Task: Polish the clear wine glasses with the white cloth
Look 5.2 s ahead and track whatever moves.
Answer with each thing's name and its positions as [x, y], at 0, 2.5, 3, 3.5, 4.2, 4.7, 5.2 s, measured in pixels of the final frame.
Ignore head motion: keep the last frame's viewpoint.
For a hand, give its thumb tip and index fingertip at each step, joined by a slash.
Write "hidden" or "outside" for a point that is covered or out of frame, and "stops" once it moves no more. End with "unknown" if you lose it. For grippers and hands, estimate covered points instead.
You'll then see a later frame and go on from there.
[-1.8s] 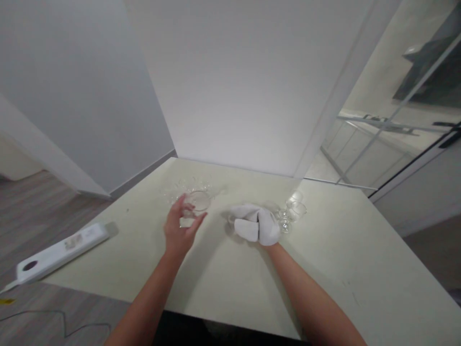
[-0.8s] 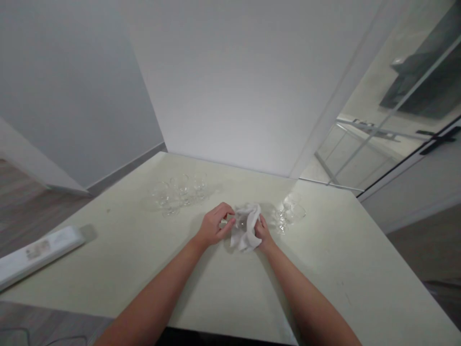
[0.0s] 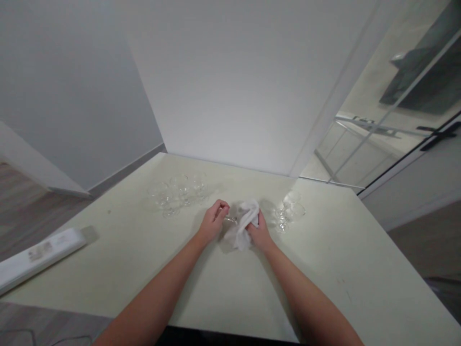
white cloth: [243, 225] hidden hidden [254, 223] [244, 237] stops
clear wine glass: [239, 219] [243, 228] [241, 228] [256, 215] [240, 218] stops
left hand: [228, 210]/[229, 213] [224, 215]/[222, 224] [225, 207]/[223, 219] [245, 231]/[241, 226] [236, 216]/[234, 204] [239, 219]/[239, 205] [239, 221]/[238, 205]

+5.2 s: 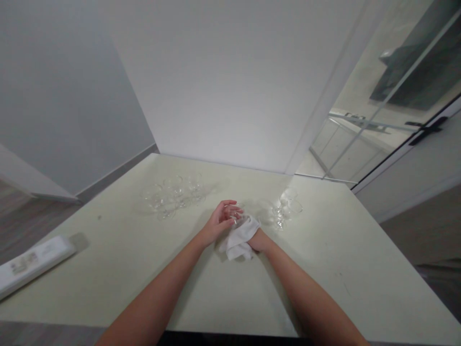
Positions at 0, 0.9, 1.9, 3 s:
clear wine glass: [239, 219] [231, 215] [239, 223] [213, 196]
left hand: [237, 221]/[235, 205] [231, 217]/[225, 198] [241, 237]/[234, 209] [223, 202]/[207, 187]
right hand: [232, 233]/[227, 226] [239, 225]/[233, 220] [239, 227]/[233, 221] [234, 228]/[230, 223]

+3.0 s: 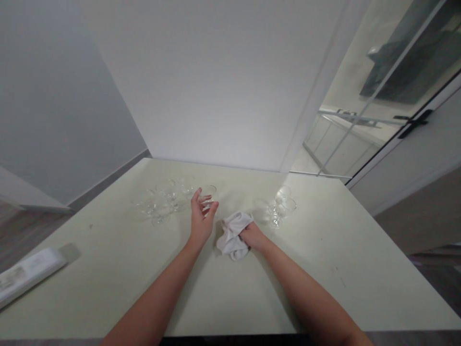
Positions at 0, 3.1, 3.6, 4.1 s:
white cloth: [233, 235] [243, 217] hidden hidden
clear wine glass: [207, 198] [289, 225] stops
clear wine glass: [187, 191] [190, 195] [198, 191] [239, 210]
left hand: [217, 204]/[200, 190] [204, 199]/[184, 195] [205, 197]/[201, 198] [229, 217]/[232, 211]
right hand: [229, 229]/[226, 224] [243, 211]/[244, 210] unknown

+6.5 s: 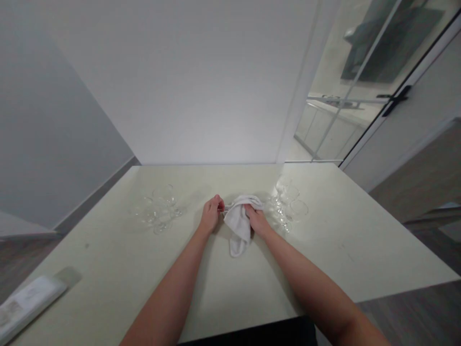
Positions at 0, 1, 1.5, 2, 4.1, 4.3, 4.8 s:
white cloth: [240, 222] [237, 229] [238, 226] [240, 234] [244, 223] [243, 224] [241, 232]
clear wine glass: [239, 207] [236, 209] [235, 211] [236, 220] [239, 213] [241, 213] [235, 210]
left hand: [219, 196]/[223, 209] [213, 193]/[220, 209] [208, 194]/[218, 210] [209, 201]/[216, 214] [232, 205]/[228, 214] [232, 205]/[229, 211] [230, 207]/[233, 198]
right hand: [243, 205]/[240, 204] [234, 218]/[234, 209] [244, 209]/[238, 209] [238, 215]/[239, 216] [242, 210]/[243, 205] [238, 213]/[239, 207] [231, 223]/[229, 216]

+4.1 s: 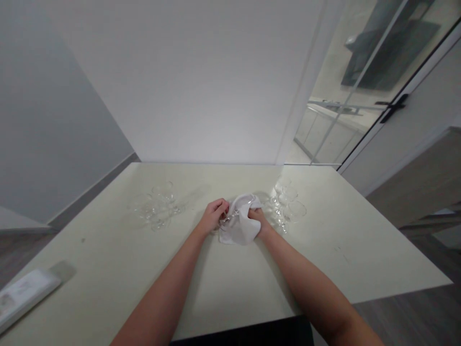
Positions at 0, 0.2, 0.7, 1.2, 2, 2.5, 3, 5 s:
white cloth: [242, 222] [241, 223] [239, 231] [238, 232] [238, 232] [233, 224] [233, 230] hidden
clear wine glass: [238, 212] [239, 212] [233, 209] [232, 209] [230, 207] [224, 206] [224, 204] [301, 229]
left hand: [231, 203]/[227, 213] [231, 204]/[228, 210] [229, 205]/[232, 197] [229, 204]/[230, 195] [231, 206]/[230, 196] [215, 195]/[218, 192] [231, 211]/[219, 190] [307, 245]/[298, 225]
right hand: [241, 209]/[242, 205] [237, 212]/[237, 206] [229, 221]/[228, 215] [229, 222]/[227, 214] [228, 220]/[227, 214] [235, 208]/[232, 208] [235, 209]/[233, 208] unknown

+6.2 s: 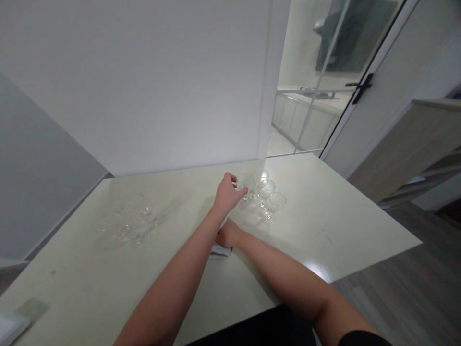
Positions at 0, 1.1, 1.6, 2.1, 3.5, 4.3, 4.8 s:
white cloth: [220, 250] [221, 249] [211, 240] [217, 228] [220, 223] [217, 230] [216, 231]
clear wine glass: [145, 210] [145, 210] [143, 209] [197, 205] [214, 216] [213, 216] [216, 212]
left hand: [247, 189]/[236, 181] [247, 190]/[234, 179] [155, 206]/[147, 198] [198, 214]/[203, 204] [198, 217]/[200, 212] [196, 217]/[197, 215] [194, 210]/[196, 218]
right hand: [208, 235]/[203, 233] [209, 234]/[203, 231] [205, 226]/[206, 230] [220, 212]/[211, 216] [227, 200]/[225, 202] [222, 204]/[217, 206] [221, 207]/[222, 206]

